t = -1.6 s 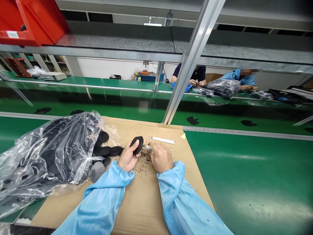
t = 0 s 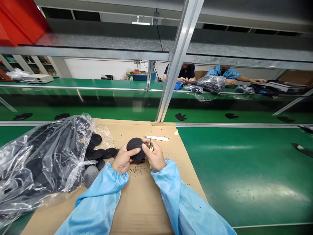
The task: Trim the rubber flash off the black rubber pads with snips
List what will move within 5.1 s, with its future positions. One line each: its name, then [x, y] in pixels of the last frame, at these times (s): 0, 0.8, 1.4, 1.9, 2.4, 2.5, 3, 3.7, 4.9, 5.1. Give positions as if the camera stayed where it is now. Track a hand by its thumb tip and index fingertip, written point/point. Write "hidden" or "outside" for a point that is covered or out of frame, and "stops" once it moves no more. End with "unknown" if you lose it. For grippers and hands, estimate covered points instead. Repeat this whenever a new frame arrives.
snips with cream handles: [150, 146] [146, 146] [138, 150] [137, 151] [139, 151] [138, 151] [140, 151] [140, 154] stops
black rubber pad stack: [136, 149] [129, 142] [128, 146] [130, 147] [132, 147] stops
left hand: [140, 147]/[137, 141] [130, 140]/[128, 141] [130, 142]/[130, 139] [133, 142]/[133, 139] [133, 143]/[132, 140] [133, 143]/[132, 140] [132, 144]/[130, 141] [133, 143]/[130, 138] [136, 145]/[132, 139] [135, 145]/[132, 139]
right hand: [143, 145]/[142, 143] [142, 149]/[143, 140] [138, 152]/[135, 144] [139, 152]/[135, 145] [142, 152]/[137, 149] [142, 152]/[136, 148] [141, 152]/[138, 146] [137, 156]/[139, 148] stops

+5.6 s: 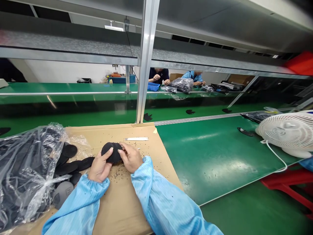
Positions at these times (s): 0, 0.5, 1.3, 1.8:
black rubber pad stack: [112, 153] [114, 149] [112, 122] [115, 122]
left hand: [114, 148]/[111, 144] [116, 148]/[113, 142] [116, 123]/[112, 120] [118, 122]/[114, 118]
right hand: [120, 151]/[118, 144] [129, 144]/[128, 141] [146, 142]/[143, 142] [144, 144]/[141, 143]

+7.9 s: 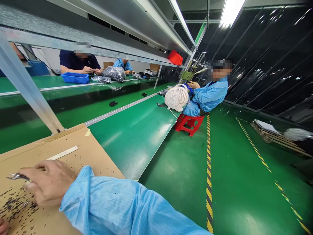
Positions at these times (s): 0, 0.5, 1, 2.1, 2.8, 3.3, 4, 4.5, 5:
snips with cream handles: [21, 177] [23, 184] [25, 192] [31, 192] [31, 194] [26, 200] [23, 206] stops

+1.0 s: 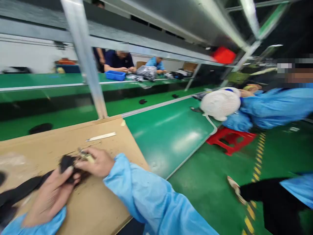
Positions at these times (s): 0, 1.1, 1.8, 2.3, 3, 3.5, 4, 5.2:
snips with cream handles: [86, 156] [83, 159] [84, 160] [82, 164] [80, 166] [80, 166] [81, 165] [100, 149]
black rubber pad stack: [69, 168] [56, 163] [55, 163] [65, 162] [64, 168] [64, 169] [61, 169] hidden
left hand: [77, 166]/[78, 158] [62, 161]/[60, 162] [64, 161]/[61, 162] [67, 162]/[69, 162] [64, 163]/[65, 152] [66, 163]/[68, 152] [63, 162]/[64, 153] unknown
right hand: [75, 166]/[76, 157] [85, 158]/[80, 155] [82, 164]/[78, 162] [72, 171]/[77, 169] [79, 170]/[77, 160] [83, 168]/[79, 163] [87, 165]/[80, 160] [13, 194]/outside

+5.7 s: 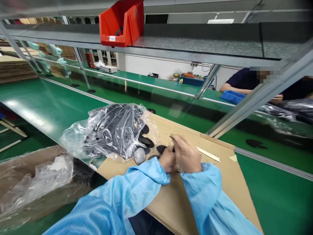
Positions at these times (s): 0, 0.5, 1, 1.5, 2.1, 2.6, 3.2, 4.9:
black rubber pad stack: hidden [184, 153] [185, 154] [188, 158] [189, 162] [188, 160] [188, 157] hidden
left hand: [186, 148]/[184, 146] [186, 151]/[185, 149] [190, 154]/[186, 148] [193, 160]/[189, 154] [196, 165]/[192, 157] [194, 162]/[190, 154] [187, 153]/[188, 154] unknown
right hand: [174, 142]/[168, 136] [193, 163]/[181, 153] [197, 159]/[192, 152] [195, 159]/[192, 161] [191, 162]/[200, 177] [192, 161]/[198, 174] [194, 164]/[190, 156] unknown

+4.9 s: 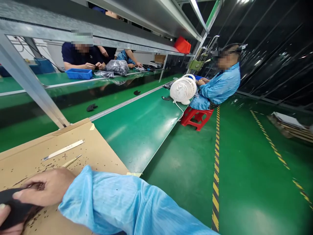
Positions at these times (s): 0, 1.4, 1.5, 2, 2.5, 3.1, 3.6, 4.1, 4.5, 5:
black rubber pad stack: hidden hidden outside outside [17, 170] [17, 177] [14, 175] [13, 178] [18, 173] [24, 175]

